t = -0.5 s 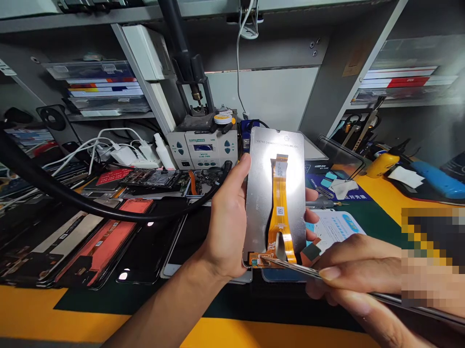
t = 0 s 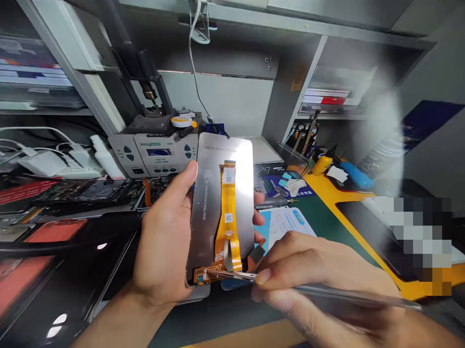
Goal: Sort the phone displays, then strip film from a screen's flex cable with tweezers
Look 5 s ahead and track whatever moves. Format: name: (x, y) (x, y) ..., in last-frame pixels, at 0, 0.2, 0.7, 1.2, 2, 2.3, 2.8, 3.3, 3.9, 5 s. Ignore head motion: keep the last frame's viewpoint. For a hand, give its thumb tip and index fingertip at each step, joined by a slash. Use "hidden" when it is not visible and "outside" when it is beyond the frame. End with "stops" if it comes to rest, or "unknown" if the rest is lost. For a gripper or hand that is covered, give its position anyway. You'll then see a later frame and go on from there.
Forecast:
phone display with orange flex cable: (222, 209) (221, 212) (221, 204) (229, 198) (227, 199) (220, 199) (222, 200) (224, 202) (220, 202) (220, 203)
metal tweezers: (312, 289) (301, 284) (319, 188) (295, 179) (317, 188) (289, 273) (263, 279) (262, 284) (264, 280) (265, 282)
left hand: (199, 167)/(256, 194) (200, 177)/(243, 193) (211, 177)/(242, 180) (218, 175)/(242, 172) (210, 174)/(255, 194) (194, 173)/(240, 182) (199, 176)/(244, 185) (201, 179)/(245, 188) (191, 182)/(240, 185) (192, 181)/(242, 185)
right hand: (275, 293)/(263, 295) (275, 297)/(260, 295) (315, 180)/(304, 186) (288, 169)/(278, 177) (259, 217)/(247, 204) (246, 263)/(234, 269) (246, 266)/(242, 281) (245, 265)/(238, 286) (248, 274)/(237, 278) (248, 275)/(237, 273)

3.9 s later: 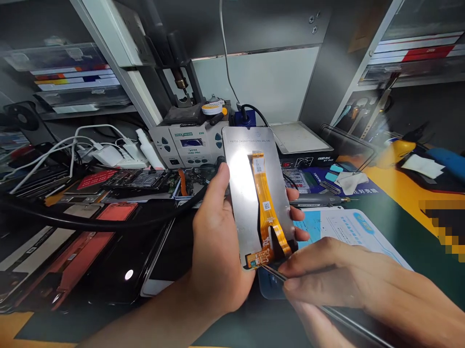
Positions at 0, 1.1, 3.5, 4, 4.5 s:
phone display with orange flex cable: (259, 196) (259, 197) (262, 199) (264, 201) (264, 205)
left hand: (224, 171)/(285, 176) (226, 170)/(286, 175) (234, 170)/(289, 182) (237, 171)/(292, 181) (237, 175)/(291, 185)
right hand: (298, 291)/(287, 296) (297, 290)/(284, 287) unknown

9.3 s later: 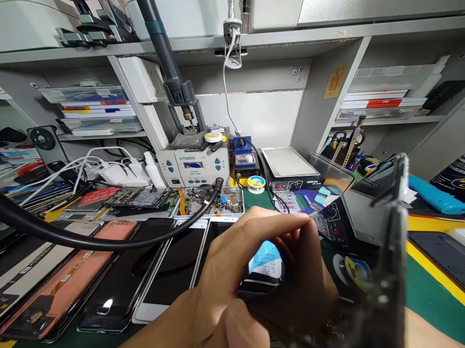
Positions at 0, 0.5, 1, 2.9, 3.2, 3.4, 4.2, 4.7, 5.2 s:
phone display with orange flex cable: hidden hidden (260, 217) hidden (277, 242) (277, 241) (284, 250) (309, 251) (320, 255)
metal tweezers: hidden hidden (324, 267) (382, 285) (383, 288) (382, 284) (408, 212) (444, 230) outside
right hand: (268, 325)/(335, 317) (269, 330)/(339, 313) (287, 260)/(300, 314) (350, 265)/(329, 256) (349, 261)/(326, 255) (349, 261)/(326, 255) (345, 192)/(328, 199) (366, 201)/(359, 233) (385, 207)/(375, 234)

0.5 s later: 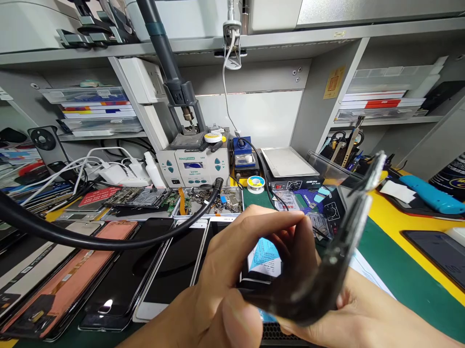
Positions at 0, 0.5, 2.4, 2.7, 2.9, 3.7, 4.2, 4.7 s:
phone display with orange flex cable: hidden (259, 216) hidden (276, 241) (275, 240) (283, 249) (307, 250) (317, 253)
metal tweezers: hidden (322, 265) (377, 282) (378, 284) (377, 281) (403, 211) (438, 228) outside
right hand: (268, 326)/(336, 310) (285, 258)/(298, 311) (347, 262)/(326, 254) (346, 259)/(323, 253) (346, 259)/(323, 253) (342, 191)/(326, 198) (362, 200)/(356, 232) (380, 206)/(370, 232)

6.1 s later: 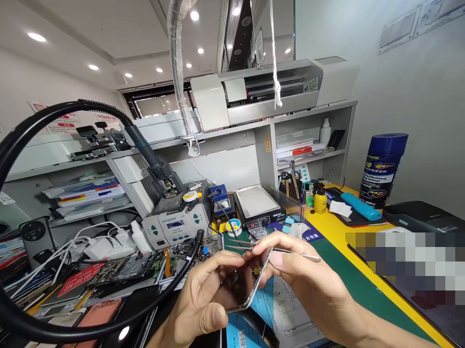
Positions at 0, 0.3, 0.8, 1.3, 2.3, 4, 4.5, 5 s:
phone display with orange flex cable: (243, 282) (244, 282) (242, 270) (229, 256) (235, 246) (207, 289) stops
metal tweezers: (280, 249) (278, 249) (269, 239) (290, 225) (286, 294) hidden hidden (271, 337)
left hand: (222, 315)/(244, 265) (221, 319)/(241, 264) (233, 301)/(241, 260) (236, 276)/(218, 241) (228, 266)/(228, 251) (205, 249)/(237, 268) (211, 252)/(238, 271) (214, 255)/(233, 276)
right hand: (270, 254)/(257, 257) (271, 253)/(259, 255) (269, 238)/(258, 235) (271, 220)/(269, 213) (268, 284)/(256, 283) unknown

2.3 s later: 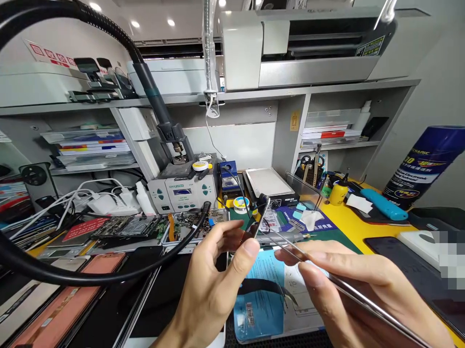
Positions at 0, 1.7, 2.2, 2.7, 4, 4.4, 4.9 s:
phone display with orange flex cable: (256, 220) (221, 259) (221, 259) (224, 257) (222, 250) (223, 267) (228, 282)
metal tweezers: (338, 282) hidden hidden (314, 327) (346, 280) (324, 201) (322, 239)
left hand: (251, 239)/(243, 224) (219, 218)/(256, 243) (224, 223)/(258, 247) (228, 226)/(253, 250) (223, 223)/(252, 246) (233, 228)/(254, 268) (244, 238)/(269, 301)

